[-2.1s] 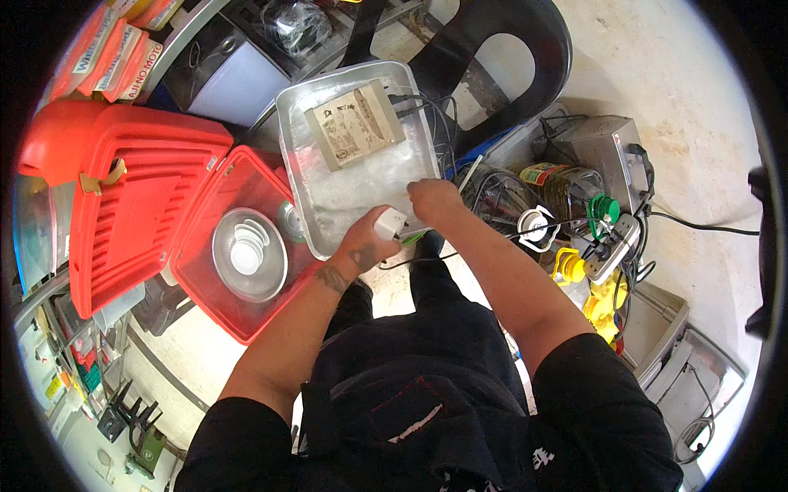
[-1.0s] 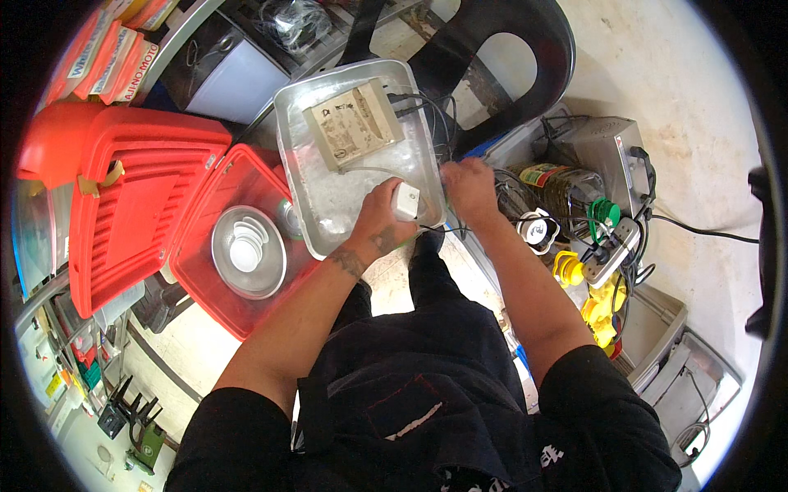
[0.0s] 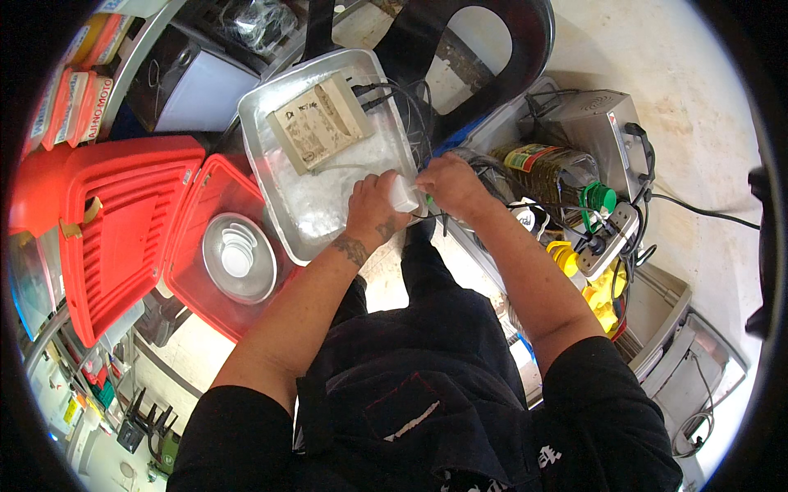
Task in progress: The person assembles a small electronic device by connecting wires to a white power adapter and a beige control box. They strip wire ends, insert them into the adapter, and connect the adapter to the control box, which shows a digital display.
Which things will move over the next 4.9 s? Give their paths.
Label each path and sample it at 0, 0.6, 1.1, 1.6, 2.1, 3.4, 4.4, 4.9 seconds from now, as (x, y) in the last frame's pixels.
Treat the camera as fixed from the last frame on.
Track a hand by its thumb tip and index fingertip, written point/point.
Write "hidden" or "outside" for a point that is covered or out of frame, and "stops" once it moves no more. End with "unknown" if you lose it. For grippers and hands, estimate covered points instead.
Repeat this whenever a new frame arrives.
white power adapter: (404, 194) (418, 194) (420, 189) (430, 187) (433, 184) (427, 174) stops
green hose: (427, 199) (323, 265) (299, 266) (312, 267) (304, 274) stops
left hand: (403, 214)/(394, 175) (422, 218)/(408, 178) (424, 216)/(408, 172) (434, 214)/(413, 179) (432, 209)/(412, 171) (359, 380)/(349, 366) stops
right hand: (425, 189)/(424, 189) (432, 189)/(435, 188) (435, 184)/(434, 177) (449, 178)/(448, 176) (429, 177)/(423, 161) (431, 174)/(430, 156) stops

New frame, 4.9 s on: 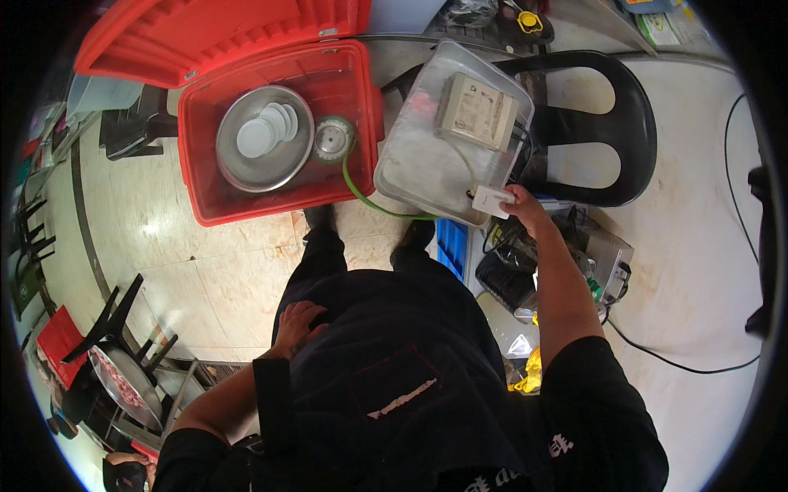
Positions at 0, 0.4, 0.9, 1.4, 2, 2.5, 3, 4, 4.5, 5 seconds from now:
white power adapter: (492, 202) (502, 192) (508, 188) (508, 192) (494, 206) (497, 209) (496, 206) (493, 202) (488, 201) (482, 188)
left hand: (326, 329)/(323, 309) (325, 327)/(322, 307) (325, 325)/(322, 305) (326, 316)/(325, 295) (458, 224)/(446, 183) (480, 220)/(466, 203) (379, 277)/(374, 243) (332, 326)/(318, 300) stops
right hand: (498, 205)/(501, 191) (509, 191)/(508, 184) (522, 184)/(512, 186) (522, 185)/(511, 185) (501, 213)/(493, 194) (495, 223)/(494, 196) (499, 219)/(498, 196) (493, 211)/(498, 194) (486, 205)/(494, 184) (489, 197)/(495, 172)

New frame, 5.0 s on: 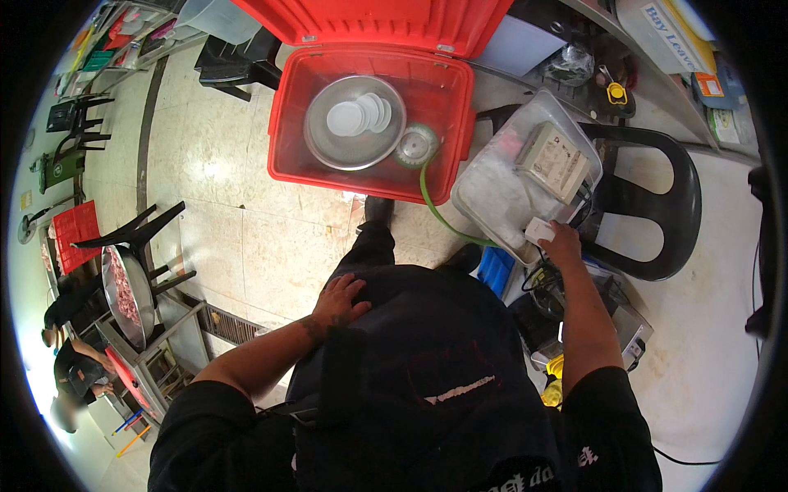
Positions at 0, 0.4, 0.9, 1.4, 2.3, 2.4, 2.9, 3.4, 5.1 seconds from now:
left hand: (367, 307)/(360, 281) (340, 346)/(341, 323) (311, 392)/(315, 364) (260, 366)/(271, 345) (254, 366)/(267, 353) stops
right hand: (541, 243)/(553, 222) (566, 247)/(576, 227) (580, 307)/(587, 295) (500, 356)/(510, 345) (504, 367)/(515, 360) (502, 372)/(515, 364) (498, 384)/(510, 377) (500, 380)/(511, 373) (489, 385)/(500, 378)

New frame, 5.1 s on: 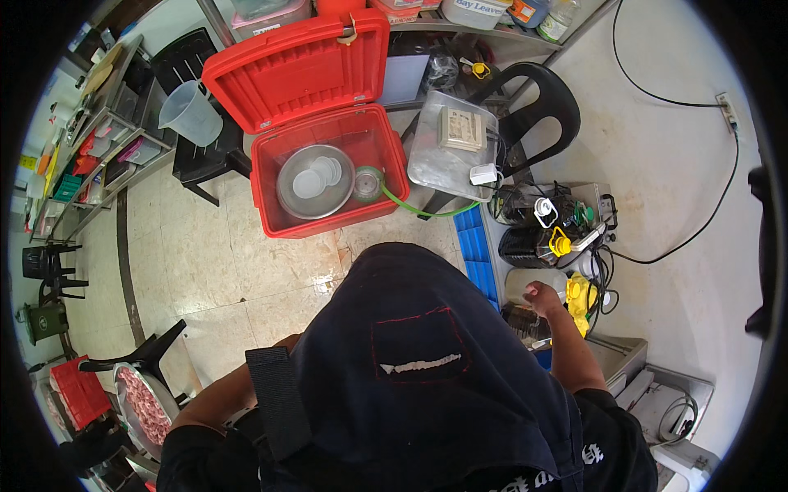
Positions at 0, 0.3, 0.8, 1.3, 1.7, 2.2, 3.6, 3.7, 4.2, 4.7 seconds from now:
translucent plastic tube: hidden hidden hidden hidden hidden hidden (443, 107) (437, 115) (399, 155) (358, 181)
small plastic check valve: hidden hidden hidden hidden hidden hidden (417, 91) (406, 99) (355, 167) (306, 207)
left hand: (325, 354)/(332, 338) (324, 354)/(332, 338) (325, 358)/(333, 340) (325, 358)/(332, 339) (326, 356)/(331, 338) (365, 378)/(358, 367) (374, 111)/(368, 88) (384, 93)/(381, 70) (325, 167)/(338, 148) (274, 217)/(283, 189)
right hand: (524, 297)/(528, 290) (523, 292)/(528, 284) (524, 290)/(529, 283) (526, 289)/(531, 281) (510, 273)/(512, 266) (451, 174)/(454, 162) (461, 123)/(452, 118) (463, 134)/(452, 125) (428, 167)/(411, 147) (406, 184)/(378, 161)

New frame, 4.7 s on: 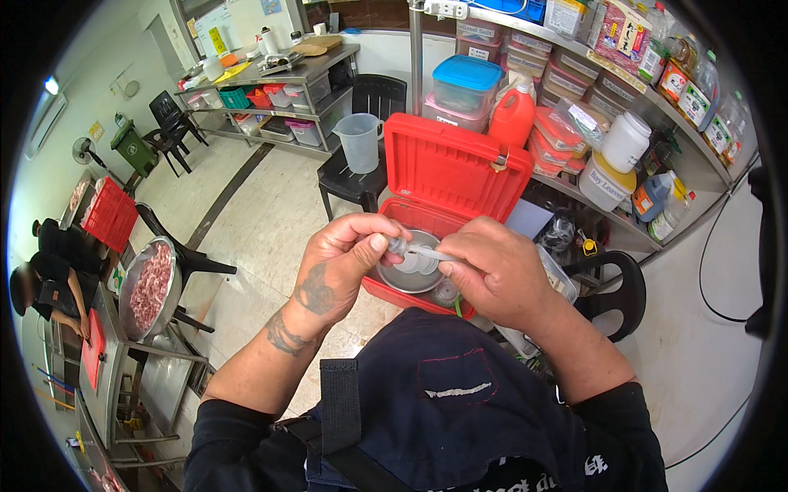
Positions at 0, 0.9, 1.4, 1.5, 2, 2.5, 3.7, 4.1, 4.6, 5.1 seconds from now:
translucent plastic tube: (428, 253) hidden hidden hidden (444, 259) (441, 262) (455, 268) (456, 268) (450, 301) (442, 342)
small plastic check valve: (398, 246) (409, 250) (399, 243) (401, 243) (408, 250) (412, 257) (421, 255) (425, 259) (428, 267) hidden
left hand: (382, 238)/(394, 231) (388, 234)/(403, 241) (383, 233)/(394, 242) (382, 231)/(393, 241) (393, 250)/(395, 240) (401, 262)/(401, 250) (407, 247)/(410, 251) (412, 251)/(412, 254) (429, 284)/(430, 254) (503, 476)/(528, 466)
right hand: (450, 270)/(444, 250) (411, 273)/(418, 258) (409, 266)/(418, 247) (417, 261)/(421, 245) (425, 263)/(429, 249) (424, 270)/(431, 252) (436, 267)/(433, 255) (436, 267)/(436, 256) (432, 272)/(428, 264) (445, 314)/(443, 304)

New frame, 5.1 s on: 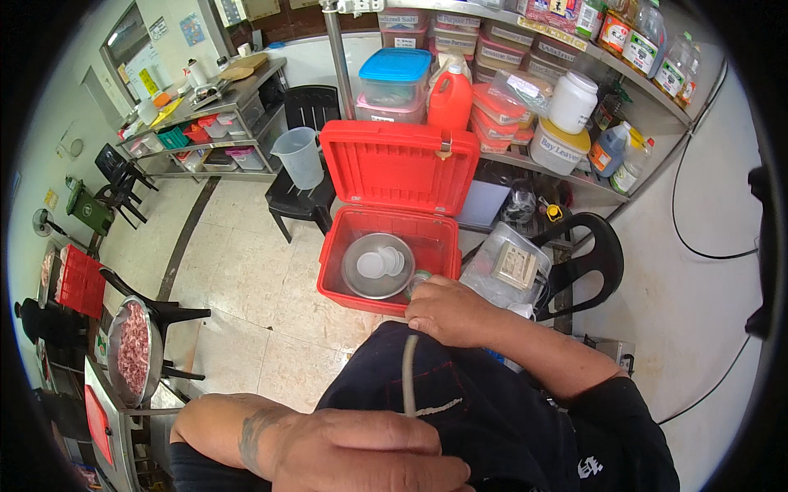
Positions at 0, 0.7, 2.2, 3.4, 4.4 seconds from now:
translucent plastic tube: (408, 373) (390, 348) (429, 412) hidden hidden
small plastic check valve: hidden hidden hidden (373, 342) (387, 353)
left hand: outside outside (296, 262)/(399, 261) (388, 363)/(386, 337) (398, 361)/(396, 365)
right hand: (413, 329)/(409, 318) (403, 357)/(412, 331) (372, 368)/(368, 351) (485, 345)/(488, 334) (522, 330)/(526, 315)

